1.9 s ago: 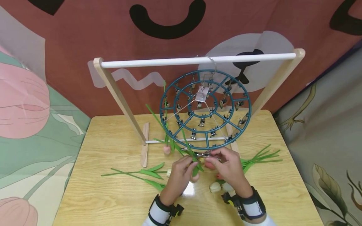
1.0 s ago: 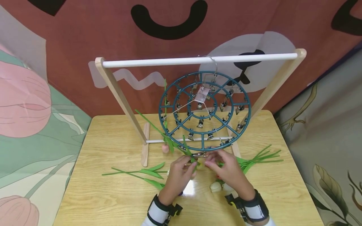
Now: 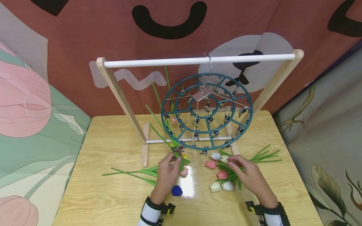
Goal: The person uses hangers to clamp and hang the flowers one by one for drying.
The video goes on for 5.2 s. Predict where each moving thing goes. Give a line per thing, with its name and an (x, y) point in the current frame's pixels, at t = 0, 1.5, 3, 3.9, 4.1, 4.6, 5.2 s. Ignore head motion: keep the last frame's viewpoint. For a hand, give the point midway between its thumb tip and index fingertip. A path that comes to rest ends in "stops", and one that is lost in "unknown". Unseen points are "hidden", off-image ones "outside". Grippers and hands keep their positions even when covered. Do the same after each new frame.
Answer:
dark blue tulip: (148, 181) (151, 181) (175, 175) (174, 164) (172, 164) (171, 163) (175, 160)
left hand: (183, 157) (147, 166) (164, 176) (180, 170) (182, 168) (180, 166) (182, 164)
right hand: (230, 162) (238, 157) (197, 176) (199, 173) (195, 174) (199, 160) (198, 150)

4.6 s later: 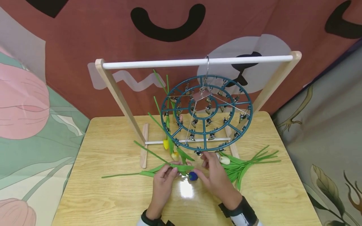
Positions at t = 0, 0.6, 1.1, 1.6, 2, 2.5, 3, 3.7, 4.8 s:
dark blue tulip: (171, 164) (173, 161) (177, 154) (179, 152) (180, 151) (179, 150) (175, 150) (168, 151) (184, 148)
left hand: (179, 167) (181, 166) (186, 161) (190, 160) (192, 161) (191, 162) (184, 160) (174, 155) (141, 171)
right hand: (199, 161) (198, 151) (198, 158) (197, 158) (197, 157) (195, 157) (214, 161) (239, 158) (242, 160)

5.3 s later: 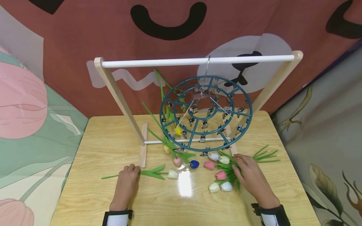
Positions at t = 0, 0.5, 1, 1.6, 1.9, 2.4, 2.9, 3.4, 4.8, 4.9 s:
cream white tulip: (144, 173) (158, 176) (173, 174) (177, 168) (182, 166) (187, 165) (187, 159) (192, 157) (189, 153) (189, 153)
left hand: (139, 173) (154, 177) (168, 175) (182, 176) (190, 171) (194, 168) (192, 163) (196, 160) (202, 161) (201, 161)
right hand: (234, 164) (211, 175) (191, 178) (195, 174) (197, 172) (198, 170) (215, 149) (215, 153) (209, 158) (208, 158)

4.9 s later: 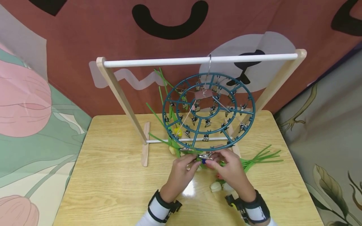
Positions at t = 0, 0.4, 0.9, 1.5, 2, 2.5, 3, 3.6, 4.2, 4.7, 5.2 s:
cream white tulip: (189, 153) (183, 150) (173, 147) (164, 146) (159, 141) (162, 138) (172, 142) stops
left hand: (202, 161) (194, 160) (183, 157) (170, 150) (165, 144) (164, 142) (168, 147) (195, 164) (207, 162) (214, 163) (217, 163)
right hand: (209, 158) (220, 163) (232, 163) (234, 163) (237, 163) (258, 161) (261, 161) (255, 160) (257, 160) (257, 160) (252, 157)

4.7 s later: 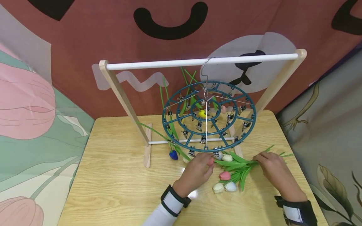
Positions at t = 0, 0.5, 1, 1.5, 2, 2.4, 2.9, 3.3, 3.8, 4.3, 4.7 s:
coral pink tulip: (240, 163) (239, 160) (231, 161) (221, 163) (210, 173) (194, 164) (186, 159) (183, 156) stops
left hand: (216, 163) (219, 163) (216, 162) (208, 163) (202, 165) (197, 164) (194, 163) (193, 160) (194, 160) stops
right hand: (259, 161) (254, 158) (245, 159) (243, 158) (261, 157) (227, 163) (200, 159) (189, 152) stops

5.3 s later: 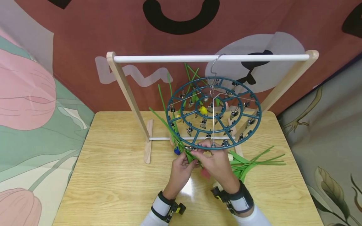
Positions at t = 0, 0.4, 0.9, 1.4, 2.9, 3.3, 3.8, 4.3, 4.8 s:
left hand: (198, 157) (196, 156) (191, 156) (183, 156) (230, 174) (230, 171) (232, 167) (236, 168) (232, 166)
right hand: (195, 151) (197, 154) (219, 172) (252, 164) (258, 164) (258, 165) (259, 164) (252, 162) (243, 160)

